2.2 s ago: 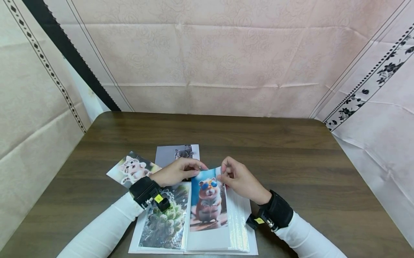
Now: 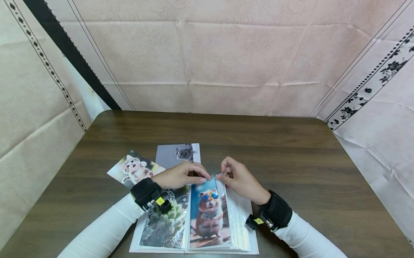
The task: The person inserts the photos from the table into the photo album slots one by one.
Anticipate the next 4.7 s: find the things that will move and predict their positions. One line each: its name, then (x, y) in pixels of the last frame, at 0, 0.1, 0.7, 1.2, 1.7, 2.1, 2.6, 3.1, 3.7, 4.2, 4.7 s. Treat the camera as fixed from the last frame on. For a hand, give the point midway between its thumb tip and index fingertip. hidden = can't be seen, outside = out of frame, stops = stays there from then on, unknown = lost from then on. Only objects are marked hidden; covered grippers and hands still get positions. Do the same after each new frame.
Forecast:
hamster with sunglasses photo: (210, 214) (210, 214) (205, 213) (196, 210) (189, 208) hidden hidden hidden hidden hidden hidden
left hand: (206, 181) (206, 181) (204, 177) (197, 172) (184, 175) (178, 175) (172, 179) (166, 182) stops
right hand: (219, 175) (219, 174) (217, 170) (214, 175) (214, 179) (213, 180) (212, 183) (213, 183) (211, 183) (207, 180) (199, 167)

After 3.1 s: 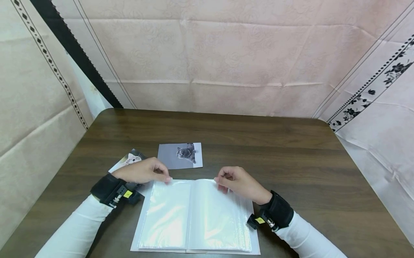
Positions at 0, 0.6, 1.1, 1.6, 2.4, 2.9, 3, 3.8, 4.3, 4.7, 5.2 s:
right hand: (215, 183) (213, 183) (209, 179) (201, 167) (186, 154) (177, 154) (176, 153) (177, 154) (176, 151) (179, 146) (185, 143)

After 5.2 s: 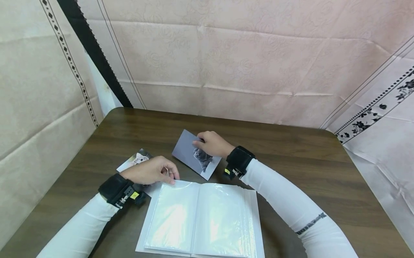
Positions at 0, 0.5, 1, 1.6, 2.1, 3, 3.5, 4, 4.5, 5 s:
gray cat photo: (197, 154) (203, 149) (205, 149) (201, 154) (199, 153) (188, 155) (185, 157) (182, 159) (182, 161) (184, 161)
left hand: (175, 182) (177, 182) (177, 182) (172, 186) (169, 184) (167, 180) stops
right hand: (194, 146) (207, 142) (212, 143) (210, 150) (209, 150) (200, 153) (197, 154) (194, 156) (194, 159) (196, 162)

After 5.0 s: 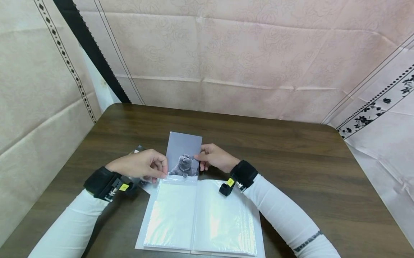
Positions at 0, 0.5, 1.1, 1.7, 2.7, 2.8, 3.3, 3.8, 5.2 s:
gray cat photo: (183, 158) (183, 159) (184, 162) (183, 168) (183, 175) (183, 176) (181, 181) (181, 185) (177, 198)
left hand: (164, 177) (166, 178) (166, 177) (165, 177) (165, 177) (165, 177) (166, 175) (172, 165) (170, 173)
right hand: (195, 159) (192, 140) (190, 143) (191, 147) (191, 154) (191, 156) (190, 158) (190, 162) (188, 173)

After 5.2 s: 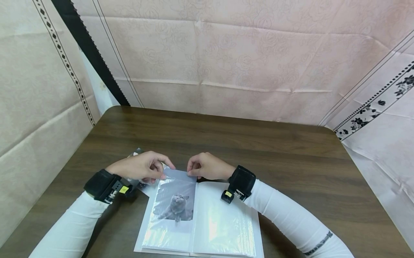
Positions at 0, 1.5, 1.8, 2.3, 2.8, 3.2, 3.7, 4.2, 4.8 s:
gray cat photo: (176, 200) (174, 213) stops
white kitten photo: (137, 153) (137, 153) (137, 153) (137, 153) (137, 153) (144, 171) (145, 167) (144, 153) (166, 155)
left hand: (169, 175) (167, 173) (158, 162) (139, 156) (132, 157) (132, 160) (133, 150) (128, 135) (148, 138)
right hand: (187, 175) (195, 178) (204, 180) (214, 188) (223, 190) stops

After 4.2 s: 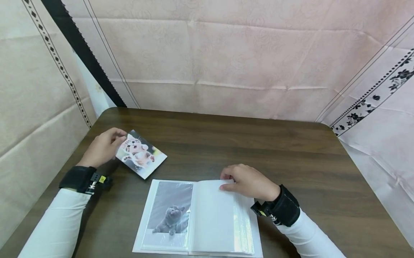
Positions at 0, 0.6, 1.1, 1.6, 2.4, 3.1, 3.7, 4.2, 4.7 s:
white kitten photo: (140, 154) (162, 155) (175, 161) (183, 159) (190, 160) (197, 158) (201, 149) (207, 150) (208, 153)
left hand: (124, 136) (144, 139) (156, 144) (163, 142) (172, 143) (178, 140) (180, 136) (183, 137) (186, 140)

